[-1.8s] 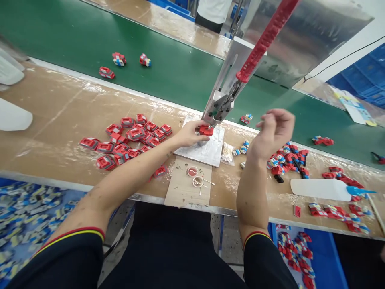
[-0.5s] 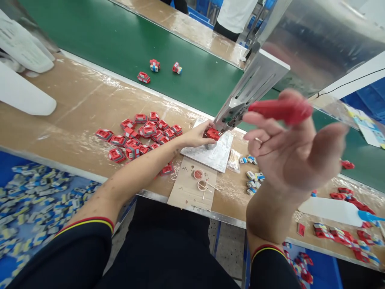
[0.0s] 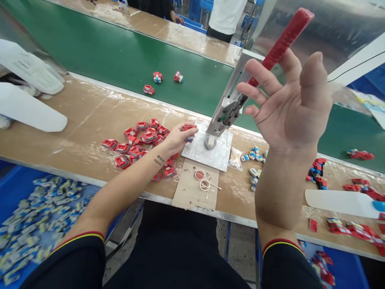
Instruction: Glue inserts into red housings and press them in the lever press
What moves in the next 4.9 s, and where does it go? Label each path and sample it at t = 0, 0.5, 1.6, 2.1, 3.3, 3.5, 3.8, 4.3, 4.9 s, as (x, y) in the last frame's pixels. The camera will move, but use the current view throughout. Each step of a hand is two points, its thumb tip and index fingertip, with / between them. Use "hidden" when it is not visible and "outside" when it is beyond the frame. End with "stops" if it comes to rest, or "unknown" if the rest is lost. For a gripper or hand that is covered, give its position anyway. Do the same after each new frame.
red press lever handle: (282, 46) (274, 56) (238, 133) (233, 140) (220, 143) (216, 140) stops
red housing with fitted insert: (189, 130) (197, 131) (214, 134) (212, 135) stops
red housing with gray stripe: (149, 90) (149, 90) (149, 90) (149, 90) (149, 90) (149, 90) (149, 90) (156, 145) (163, 193)
thin wooden glue swab: (214, 185) (214, 185) (214, 185) (214, 185) (214, 185) (214, 185) (214, 185) (214, 184) (204, 185)
left hand: (196, 129)/(194, 128) (202, 134)/(198, 129) (220, 143)/(217, 133) (221, 145)/(216, 133) (220, 144)/(217, 133) (217, 145)/(217, 135) (201, 129)/(202, 123) unknown
right hand: (307, 54)/(271, 54) (311, 66)/(269, 44) (266, 135)/(234, 127) (255, 141)/(232, 137) (219, 154)/(223, 148) (209, 155)/(210, 144) (246, 180)/(244, 174) (218, 196)/(218, 187) (203, 186)/(200, 189)

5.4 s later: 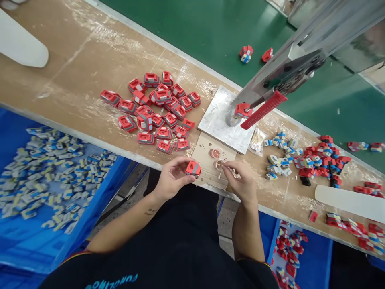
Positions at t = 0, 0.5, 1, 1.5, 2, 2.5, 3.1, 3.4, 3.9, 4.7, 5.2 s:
red housing with gray stripe: (193, 169) (191, 165) (195, 176) (200, 181) (197, 181) (197, 180) (196, 177) (195, 174) (200, 176) (198, 177) (197, 178)
thin wooden glue swab: (223, 165) (223, 165) (224, 165) (216, 182) (211, 182) (213, 179) (232, 168) (226, 165) (211, 178) (208, 181) (210, 185)
left hand: (198, 178)/(194, 162) (184, 158)/(191, 156) (203, 185)/(196, 170) (207, 193)/(208, 178) (207, 193)/(208, 179) (205, 189)/(206, 177) (200, 183)/(204, 175) (198, 180)/(201, 172) (208, 188)/(208, 176) (208, 191)/(207, 177) (204, 188)/(205, 177)
right hand: (224, 165)/(220, 168) (223, 165)/(219, 167) (224, 164)/(222, 167) (225, 184)/(226, 183) (216, 183)/(217, 184) (219, 184)/(218, 184) (238, 175)/(237, 177) (227, 164)/(225, 166) (221, 180)/(219, 181) (215, 181)/(213, 183) (218, 184)/(217, 187)

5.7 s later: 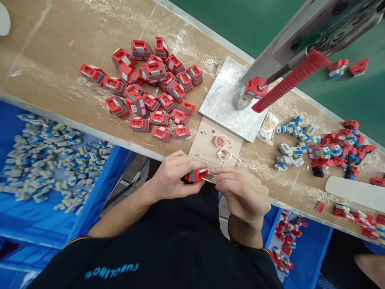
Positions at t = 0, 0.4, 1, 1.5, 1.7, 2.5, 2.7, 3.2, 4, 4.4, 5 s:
red housing with gray stripe: (196, 175) (196, 175) (198, 177) (197, 176) (195, 176) (190, 171) (178, 166) (191, 162) (204, 175) (209, 170) (208, 164)
thin wooden glue swab: (209, 181) (211, 180) (208, 179) (206, 183) (210, 181) (234, 159) (233, 156) stops
white, blue and yellow insert: hidden hidden hidden hidden hidden hidden hidden (293, 166) (228, 185) (223, 178) (216, 175)
left hand: (203, 174)/(207, 171) (202, 175)/(207, 170) (206, 181)/(210, 172) (205, 179)/(210, 172) (203, 178)/(209, 171) (198, 180)/(200, 166) (190, 170)/(191, 156) (200, 173)/(198, 155) (207, 196)/(208, 167) (213, 178)/(203, 175) (210, 193)/(198, 169)
right hand: (218, 183)/(210, 189) (218, 185)/(209, 188) (217, 182)/(211, 185) (217, 186)/(208, 191) (218, 184)/(211, 189) (232, 161)/(232, 155) (293, 162)/(293, 155) (286, 164)/(288, 159) (212, 199)/(224, 174) (220, 178)/(226, 174) (213, 187)/(216, 175)

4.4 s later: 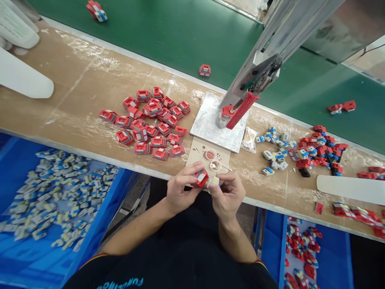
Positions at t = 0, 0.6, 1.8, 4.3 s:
red press lever handle: (242, 111) (242, 111) outside (284, 79)
red housing with gray stripe: (205, 71) (205, 71) (205, 71) (237, 143)
left hand: (206, 185)/(197, 182) (204, 198)/(192, 177) unknown
right hand: (209, 181)/(215, 180) (202, 188)/(208, 181) (349, 23)/(355, 4) (248, 157)/(230, 141)

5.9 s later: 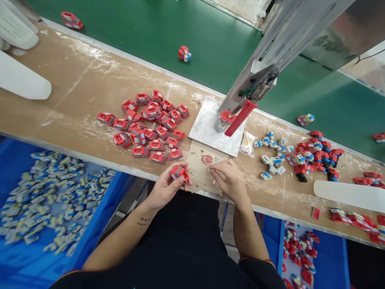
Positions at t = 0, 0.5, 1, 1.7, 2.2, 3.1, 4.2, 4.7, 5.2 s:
red housing with gray stripe: (180, 174) (178, 175) (183, 179) (188, 191) (187, 191) (189, 181) (189, 185) stops
thin wooden glue swab: (213, 169) (214, 169) (218, 171) (197, 191) (202, 188) (218, 170) (198, 190) stops
left hand: (184, 177)/(186, 166) (187, 181)/(183, 163) (190, 185)/(187, 175) (198, 196)/(195, 187) (196, 194)/(194, 186) (197, 189)/(196, 177) (198, 191)/(197, 180) stops
right hand: (212, 171)/(208, 171) (215, 169)/(212, 172) (220, 171)/(219, 174) (206, 189)/(206, 192) (209, 186)/(208, 190) (220, 171)/(220, 174) (203, 188)/(202, 195) (205, 193)/(201, 198) (207, 195)/(200, 195)

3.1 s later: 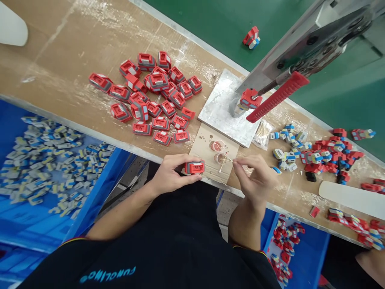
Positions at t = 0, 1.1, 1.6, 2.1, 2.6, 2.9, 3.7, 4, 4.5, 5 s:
red housing with gray stripe: (194, 168) (195, 172) (195, 173) (194, 174) (193, 173) (190, 168) (183, 158) (190, 160) (200, 160) (203, 161)
thin wooden glue swab: (229, 159) (207, 179) (208, 181) (207, 181) (214, 178) (230, 161) (234, 161) (234, 161) (234, 161) hidden
white, blue and yellow insert: hidden hidden hidden hidden hidden hidden (278, 154) (276, 150) (253, 195) (230, 174)
left hand: (203, 177)/(203, 164) (203, 179)/(204, 168) (203, 177)/(203, 168) (203, 177)/(203, 169) (201, 176)/(201, 168) (196, 174)/(198, 165) (187, 164)/(184, 151) (196, 166)/(193, 150) (201, 169)/(207, 154) (204, 169)/(208, 148)
right hand: (231, 160)/(231, 164) (213, 179)/(212, 187) (214, 184)/(210, 189) (216, 186)/(209, 186) (227, 180)/(226, 183) (236, 164)/(236, 167) (284, 166)/(283, 163) (274, 153)/(272, 149) (234, 192)/(258, 185) (219, 178)/(231, 166)

